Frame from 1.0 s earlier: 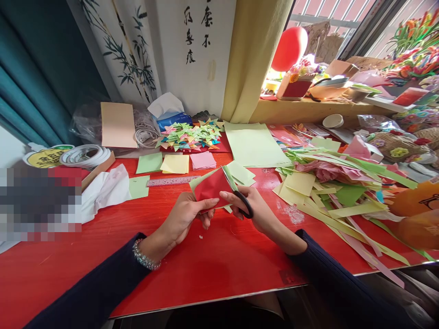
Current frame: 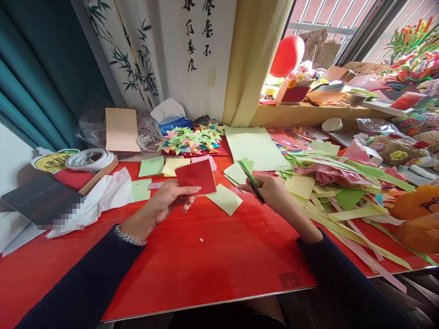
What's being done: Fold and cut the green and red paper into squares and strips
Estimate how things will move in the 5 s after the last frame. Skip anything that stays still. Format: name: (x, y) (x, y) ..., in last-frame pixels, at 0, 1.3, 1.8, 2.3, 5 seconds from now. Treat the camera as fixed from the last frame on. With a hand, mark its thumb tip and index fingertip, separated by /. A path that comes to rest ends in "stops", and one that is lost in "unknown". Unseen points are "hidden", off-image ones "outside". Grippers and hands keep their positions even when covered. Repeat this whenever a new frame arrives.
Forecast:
black-handled scissors: (252, 185) (260, 197) (261, 202) stops
red paper square: (196, 178) (189, 176) (196, 181) (206, 183) (193, 208)
thin bunch of trimmed green squares: hidden (191, 190) (196, 195) (201, 200) hidden
pale green paper strips: (247, 168) (240, 189) (247, 198) stops
left hand: (201, 189)/(192, 200) (192, 189)/(184, 196) (197, 191)/(190, 201) (199, 187)/(196, 191) unknown
right hand: (240, 186)/(254, 193) (265, 202)/(250, 183) (249, 188)/(256, 193) (210, 187)/(215, 194) (208, 200)/(205, 201)

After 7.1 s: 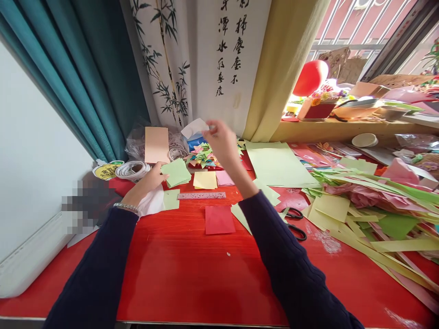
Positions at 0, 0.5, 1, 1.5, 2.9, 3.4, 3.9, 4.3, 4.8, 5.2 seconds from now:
black-handled scissors: (292, 222) (292, 222) (292, 222) (292, 222) (292, 222) (292, 222) (292, 222) (292, 222) (287, 207) (283, 198)
thin bunch of trimmed green squares: (176, 172) (179, 174) (183, 177) stops
stack of green paper squares: (176, 174) (179, 176) (183, 179) stops
pale green rectangular paper offcut: (240, 217) (240, 217) (254, 214) (262, 194) (267, 193) (274, 193) (401, 148) hidden hidden hidden
bunch of pale green paper offcuts: (269, 193) (263, 189) (263, 191) (266, 186) (272, 188) (281, 190) (404, 147) hidden hidden hidden
pale green paper strips: (283, 215) (283, 215) (283, 215) (283, 215) (267, 198) (283, 187) (413, 145) hidden hidden hidden
small pale green paper scraps: hidden hidden hidden (289, 223) (289, 223) (289, 223) (289, 223) (289, 223) (271, 217) (272, 218)
left hand: (169, 175)/(169, 166) (198, 182)/(196, 169) (251, 215)/(246, 204) (259, 183)/(258, 181) (259, 197)/(262, 198) (286, 192)/(276, 181) (297, 222)/(289, 208) (281, 216)/(283, 206) (262, 207)/(255, 209) (264, 208)/(259, 209)
right hand: (205, 133)/(205, 126) (264, 194)/(270, 187) (265, 204)/(269, 195) (272, 189)/(262, 187) (277, 190)/(272, 186) (280, 187)/(281, 189) (434, 145)/(409, 152) (416, 155)/(411, 153) (268, 230)/(259, 219) (270, 237)/(263, 219)

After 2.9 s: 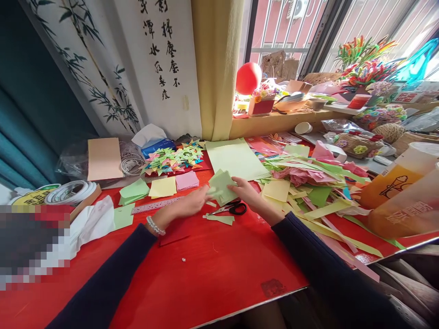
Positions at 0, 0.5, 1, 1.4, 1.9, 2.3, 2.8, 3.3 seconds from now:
black-handled scissors: (231, 207) (231, 207) (231, 207) (231, 207) (232, 201) (226, 194) (223, 191) (222, 189)
pale green rectangular paper offcut: (222, 190) (226, 190) (309, 135) hidden hidden hidden hidden hidden
bunch of pale green paper offcuts: (222, 186) (226, 187) (310, 134) hidden hidden hidden hidden hidden
pale green paper strips: (213, 196) (225, 184) (315, 132) hidden hidden hidden hidden hidden
small pale green paper scraps: (221, 219) (221, 219) (221, 219) (221, 219) (210, 216) (209, 217) (212, 242) (220, 228)
left hand: (210, 197)/(213, 197) (232, 187)/(226, 178) (242, 213)/(238, 201) (232, 210)/(235, 200) (216, 205)/(211, 208) (216, 206)/(213, 208) (210, 199)/(206, 202) (210, 200)/(206, 203)
right hand: (227, 186)/(224, 183) (226, 183)/(228, 185) (327, 131)/(315, 137) (320, 139)/(319, 138) (219, 227)/(213, 217) (220, 233)/(216, 217) (214, 236)/(208, 212) (215, 235)/(228, 223)

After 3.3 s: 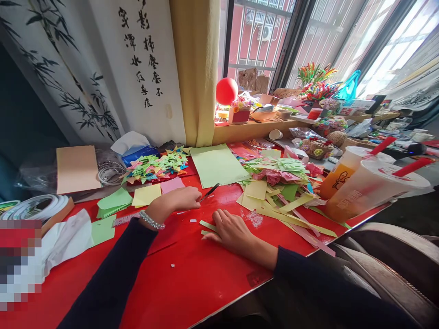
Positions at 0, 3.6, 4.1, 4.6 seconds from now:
black-handled scissors: (209, 193) (216, 219) stops
large bright green paper sheets: hidden (206, 169) (206, 169) (227, 169)
large pale green paper sheets: (218, 165) hidden (220, 160) (219, 152)
left hand: (197, 204)/(194, 207) (205, 166)/(206, 168) (212, 169)/(208, 171) (216, 167)/(218, 169)

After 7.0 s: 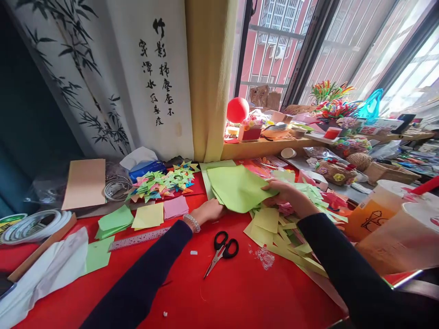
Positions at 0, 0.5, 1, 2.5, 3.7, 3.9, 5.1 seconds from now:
stack of pink paper squares: (176, 207) (176, 207) (176, 207) (160, 208) (160, 218) stops
large bright green paper sheets: (240, 187) (230, 183) stops
pile of colorful paper stars: (163, 183) (163, 183) (163, 183) (163, 183) (165, 185) (167, 182) (175, 176)
left hand: (228, 210)/(228, 209) (226, 214)/(225, 217) (154, 215)/(159, 205) (136, 214)/(135, 221) (139, 205)/(140, 188) (143, 201)/(149, 183) (154, 186)/(150, 188)

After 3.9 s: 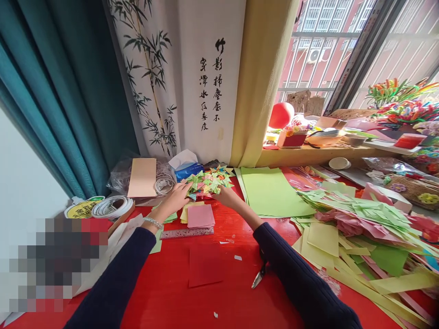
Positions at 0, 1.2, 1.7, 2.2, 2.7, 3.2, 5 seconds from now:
stack of pink paper squares: (200, 217) (200, 217) (201, 214) (211, 203) (212, 205) (213, 204) (209, 204)
stack of yellow paper squares: (187, 212) (187, 212) (190, 213) (208, 196) (211, 196) (213, 197) hidden
pile of colorful paper stars: (209, 182) (218, 177) (219, 180) stops
left hand: (188, 197)/(193, 182) (198, 184)/(194, 186) (205, 210)/(196, 212) (208, 208)/(206, 199) (204, 216)/(206, 196) (203, 214)/(212, 192) (167, 208)/(165, 197)
right hand: (212, 196)/(216, 193) (231, 179)/(232, 180) (208, 226)/(213, 221) (212, 209)/(213, 200) (213, 212)/(216, 201) (214, 212)/(218, 191) (213, 207)/(210, 203)

